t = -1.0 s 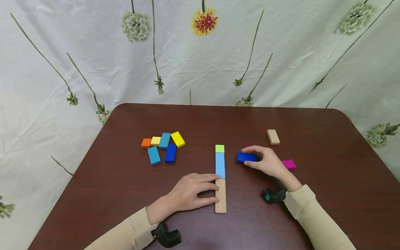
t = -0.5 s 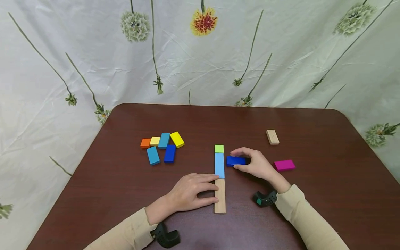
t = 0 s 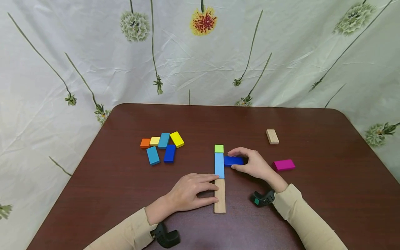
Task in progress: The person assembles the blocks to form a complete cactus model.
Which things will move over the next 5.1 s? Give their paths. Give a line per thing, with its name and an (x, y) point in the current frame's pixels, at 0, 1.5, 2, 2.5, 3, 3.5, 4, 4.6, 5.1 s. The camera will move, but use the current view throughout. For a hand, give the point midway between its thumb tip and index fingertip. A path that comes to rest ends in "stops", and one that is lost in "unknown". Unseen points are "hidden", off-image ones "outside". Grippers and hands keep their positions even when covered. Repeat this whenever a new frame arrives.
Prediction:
short natural wood block: (273, 137) (273, 137) (273, 136) (272, 137) (265, 140) (260, 142) (260, 142) (255, 143) (244, 144)
right hand: (222, 160) (259, 136) (266, 136) (265, 137) (257, 139) (252, 141) (250, 141) (244, 142) (233, 144)

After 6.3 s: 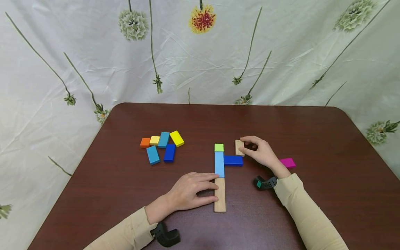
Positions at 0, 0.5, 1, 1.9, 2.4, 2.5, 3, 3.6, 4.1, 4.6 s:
magenta block: (287, 163) (287, 163) (287, 163) (287, 163) (287, 163) (283, 163) (280, 160) (271, 154) (270, 154) (264, 146)
right hand: (232, 144) (231, 145) (232, 144) (261, 144) (269, 158) (270, 161) (265, 157) (258, 148) (262, 152) (255, 145)

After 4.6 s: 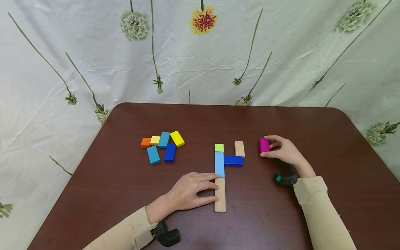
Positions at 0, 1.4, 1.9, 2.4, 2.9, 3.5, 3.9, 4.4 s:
magenta block: (264, 146) (246, 131) (243, 132) (239, 134) stops
right hand: (255, 145) (237, 130) (235, 128) (232, 130) stops

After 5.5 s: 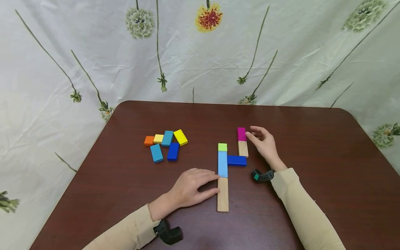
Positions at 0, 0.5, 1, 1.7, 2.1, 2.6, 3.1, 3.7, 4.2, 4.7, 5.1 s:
dark blue block: (173, 151) (173, 151) (173, 151) (173, 151) (174, 150) (185, 142) (197, 136) (215, 131) (221, 133) stops
left hand: (211, 184) (188, 157) (174, 147) (170, 150) (171, 150) (181, 142) (192, 136) (209, 129) (216, 131) stops
right hand: (241, 130) (244, 135) (233, 151) (217, 176) (216, 178) (216, 178) stops

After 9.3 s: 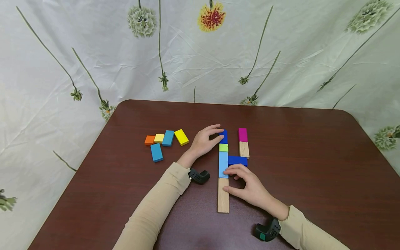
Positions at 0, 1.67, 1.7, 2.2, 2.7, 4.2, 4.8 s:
bright yellow block: (181, 138) (181, 138) (181, 138) (182, 137) (183, 133) (218, 121) (220, 121)
left hand: (215, 133) (176, 129) (176, 129) (177, 135) (178, 131) (211, 120) (213, 120)

